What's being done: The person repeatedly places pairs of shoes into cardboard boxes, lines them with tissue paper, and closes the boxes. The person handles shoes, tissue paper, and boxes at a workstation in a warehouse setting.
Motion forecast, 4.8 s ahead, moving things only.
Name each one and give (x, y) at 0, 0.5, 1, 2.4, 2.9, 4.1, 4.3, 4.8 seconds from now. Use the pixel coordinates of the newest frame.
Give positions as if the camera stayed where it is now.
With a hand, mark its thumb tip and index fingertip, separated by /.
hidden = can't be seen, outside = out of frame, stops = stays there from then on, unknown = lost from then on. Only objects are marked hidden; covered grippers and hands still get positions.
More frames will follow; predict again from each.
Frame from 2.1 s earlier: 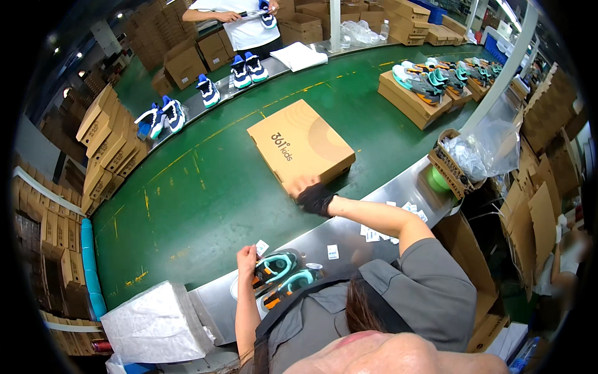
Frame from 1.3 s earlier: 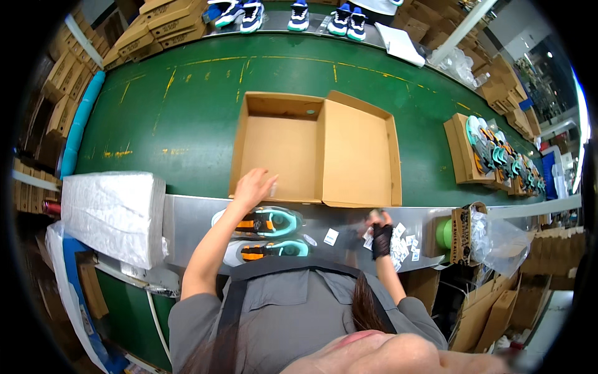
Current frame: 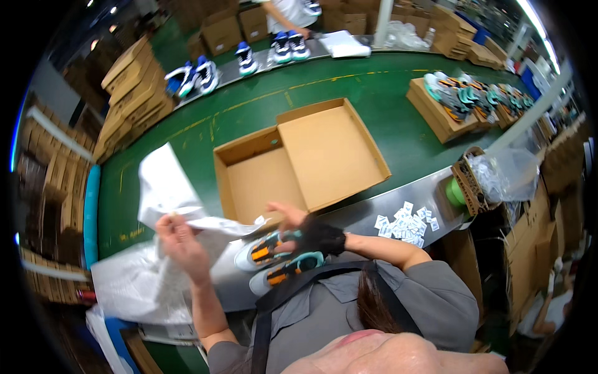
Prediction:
brown 361 kids shoebox: (294, 166) (294, 166) (294, 166) (294, 166) (294, 166) (294, 166) (282, 151) (263, 176)
gray, teal and orange sneaker: (288, 271) (288, 271) (288, 271) (271, 167) (271, 209) hidden hidden hidden
gray, teal and orange sneaker: (268, 250) (268, 250) (268, 250) (268, 250) (273, 244) (272, 171) (277, 165) hidden
white patterned tissue sheet: (178, 206) (286, 149) (305, 149) (286, 148) (280, 155) (276, 150) (276, 150) hidden
left hand: (176, 220)/(176, 215) (262, 195)/(248, 179) (198, 207)/(203, 217) (245, 196)/(241, 196) (241, 178)/(230, 170) (277, 172)/(277, 180) (273, 175)/(279, 180) (243, 200)/(245, 204)
right hand: (283, 241)/(274, 205) (367, 123)/(365, 132) (411, 149)/(414, 151) (283, 171)/(284, 172) (298, 246)/(295, 237) (321, 220)/(319, 216) (337, 175)/(337, 176) (318, 200)/(297, 190)

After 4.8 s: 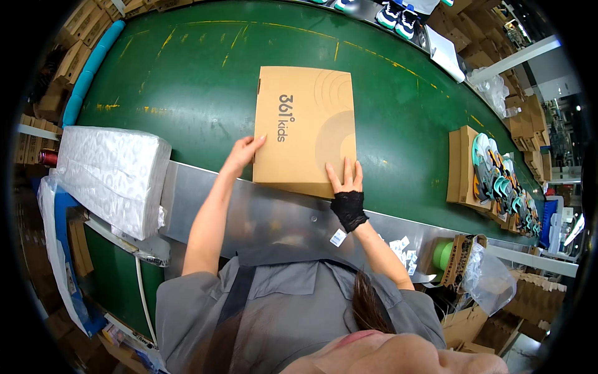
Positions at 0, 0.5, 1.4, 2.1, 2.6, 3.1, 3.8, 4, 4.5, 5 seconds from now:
brown 361 kids shoebox: (305, 129) (258, 113) (97, 301) stops
brown 361 kids shoebox: (463, 168) (463, 168) (463, 168) (463, 168) (463, 168) (454, 170) (436, 174) (436, 174) (417, 156) (363, 147)
gray, teal and orange sneaker: (482, 168) (482, 168) (482, 168) (482, 168) (482, 168) (464, 173) (301, 238) (297, 245) stops
gray, teal and orange sneaker: (494, 169) (494, 169) (494, 169) (494, 169) (494, 169) (480, 177) (328, 210) (303, 215) stops
small white desiccant packet: (338, 237) (338, 237) (338, 237) (335, 239) (284, 209) (284, 205) (326, 161) (309, 182) (335, 169) (292, 174)
left hand: (263, 137)/(261, 139) (174, 144)/(203, 134) (220, 201)/(226, 194) (339, 237)/(336, 239) (284, 205)/(285, 211) (285, 202)/(285, 208) (328, 161)/(326, 164) (315, 181)/(311, 185) (342, 170)/(336, 168) (305, 165)/(298, 157)
right hand: (340, 186)/(328, 165) (363, 155)/(380, 127) (374, 225)/(378, 217) (347, 241)/(346, 235) (468, 182)/(480, 175) (461, 187)/(472, 182) (339, 270)/(345, 253) (354, 233)/(354, 225) (403, 199)/(424, 183) (389, 223)/(389, 218)

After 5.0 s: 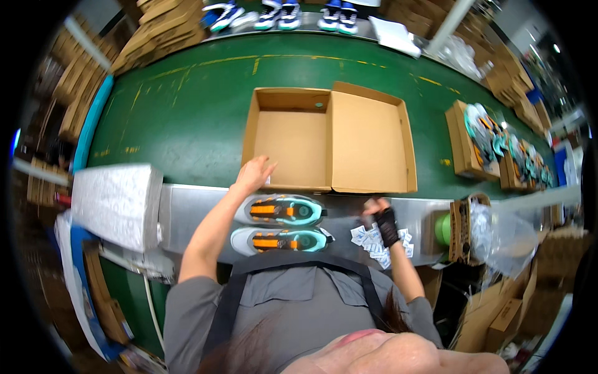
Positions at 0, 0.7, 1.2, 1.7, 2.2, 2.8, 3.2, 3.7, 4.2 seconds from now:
gray, teal and orange sneaker: (278, 241) (278, 241) (278, 241) (278, 241) (278, 241) (278, 241) (278, 241) (278, 239) (264, 130)
white patterned tissue sheet: hidden (114, 208) (113, 205) (102, 205) (218, 140) (315, 148) (310, 147) (294, 130) (276, 123)
small white desiccant packet: (267, 179) (246, 179) (246, 179) (246, 179) hidden hidden hidden hidden hidden
left hand: (273, 166)/(267, 161) (143, 210)/(138, 214) (129, 211)/(130, 217) (83, 180)/(93, 177) (329, 121)/(324, 103) (208, 156)/(192, 150) (225, 162)/(229, 165) (198, 132)/(198, 133) (187, 121)/(185, 121)
right hand: (373, 207)/(372, 203) (334, 228)/(335, 220) (332, 230)/(333, 222) (338, 217)/(341, 210) (290, 155)/(294, 137) (438, 165)/(438, 169) (315, 240)/(313, 231) (294, 258)/(292, 231) (278, 136)/(284, 135)

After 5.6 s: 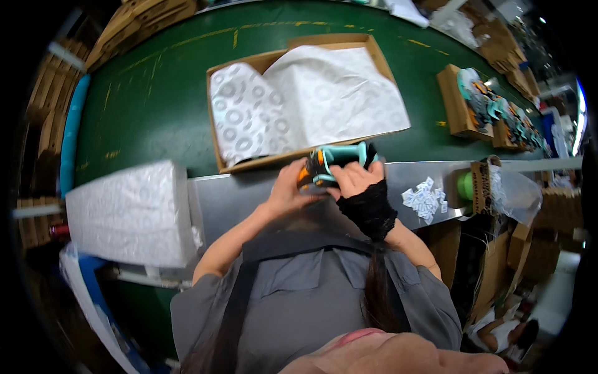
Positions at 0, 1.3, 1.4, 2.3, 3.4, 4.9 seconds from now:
brown 361 kids shoebox: (299, 105) (270, 106) (270, 105) (318, 129) hidden hidden
gray, teal and orange sneaker: (474, 97) (474, 97) (474, 97) (474, 97) (474, 97) (468, 114)
gray, teal and orange sneaker: (487, 96) (487, 96) (487, 96) (487, 96) (487, 96) (482, 109)
small white desiccant packet: (374, 193) (374, 193) (374, 193) (374, 193) (376, 194) (340, 192)
left hand: (322, 198)/(311, 161) (231, 124)/(237, 127) (228, 119)/(234, 124) (269, 140)/(273, 139) (232, 210)/(237, 203) (326, 184)/(328, 189)
right hand: (335, 190)/(337, 173) (318, 147)/(302, 130) (316, 144)/(301, 126) (298, 199)/(290, 180) (371, 192)/(370, 188) (480, 127)/(479, 120)

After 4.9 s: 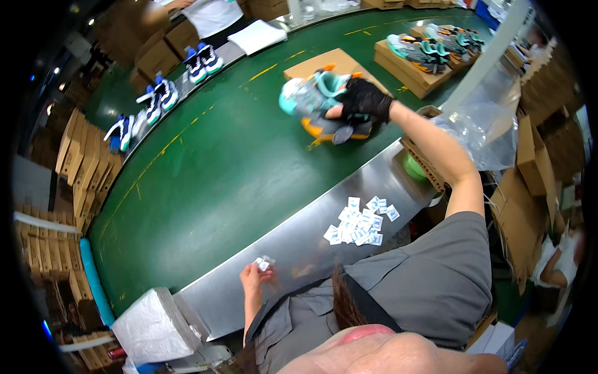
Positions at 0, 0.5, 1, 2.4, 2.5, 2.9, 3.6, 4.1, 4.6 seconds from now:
brown 361 kids shoebox: (336, 86) (336, 86) (331, 94) (250, 179) stops
gray, teal and orange sneaker: (320, 112) (272, 273) (290, 273) stops
gray, teal and orange sneaker: (335, 89) (257, 246) (267, 254) stops
white patterned tissue sheet: hidden hidden hidden (154, 337) (160, 325) (157, 322) (163, 243) (261, 195) (256, 198)
small white desiccant packet: (263, 265) (249, 217) (260, 231) (237, 237) (237, 237) (237, 237) (237, 237) hidden hidden
left hand: (252, 263)/(258, 265) (243, 216)/(245, 223) (255, 227)/(257, 232) (161, 313)/(160, 312) (163, 323)/(163, 323) (152, 324)/(152, 325) (155, 225)/(152, 214) (191, 247)/(176, 245) (179, 267)/(183, 265)
right hand: (331, 120)/(336, 105) (293, 258)/(289, 251) (338, 129)/(333, 114) (364, 219)/(377, 213) (359, 221)/(372, 215) (357, 227)/(370, 218) (191, 232)/(188, 218) (369, 114)/(372, 117) (316, 275)/(306, 267)

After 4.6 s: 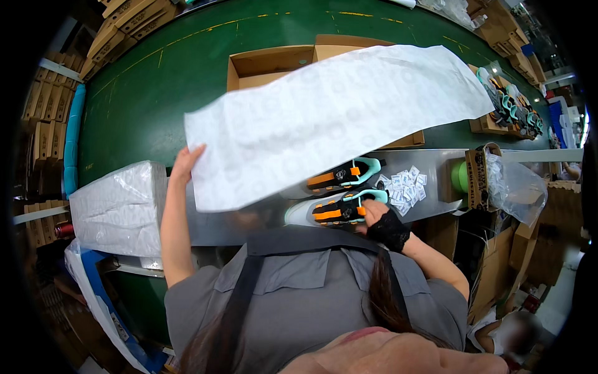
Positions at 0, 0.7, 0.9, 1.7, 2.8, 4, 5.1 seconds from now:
brown 361 kids shoebox: (322, 89) (322, 89) (322, 89) (322, 89) (322, 89) (268, 91) (182, 199)
gray, teal and orange sneaker: (335, 210) (288, 102) (263, 136) hidden hidden hidden hidden
gray, teal and orange sneaker: (336, 177) (336, 177) (336, 177) (321, 181) (260, 95) hidden hidden
white patterned tissue sheet: (332, 117) (306, 96) (316, 94) (304, 101) (304, 101) hidden hidden
left hand: (202, 145)/(204, 144) (196, 70)/(200, 67) (253, 68)/(259, 69) (290, 168)/(288, 128) (245, 95)/(258, 99) (211, 105)/(229, 107) (165, 276)/(167, 257)
right hand: (364, 220)/(362, 208) (294, 103)/(295, 101) (267, 124)/(270, 120) (336, 197)/(345, 178) (314, 107)/(315, 97) (295, 124)/(274, 104) (242, 234)/(210, 228)

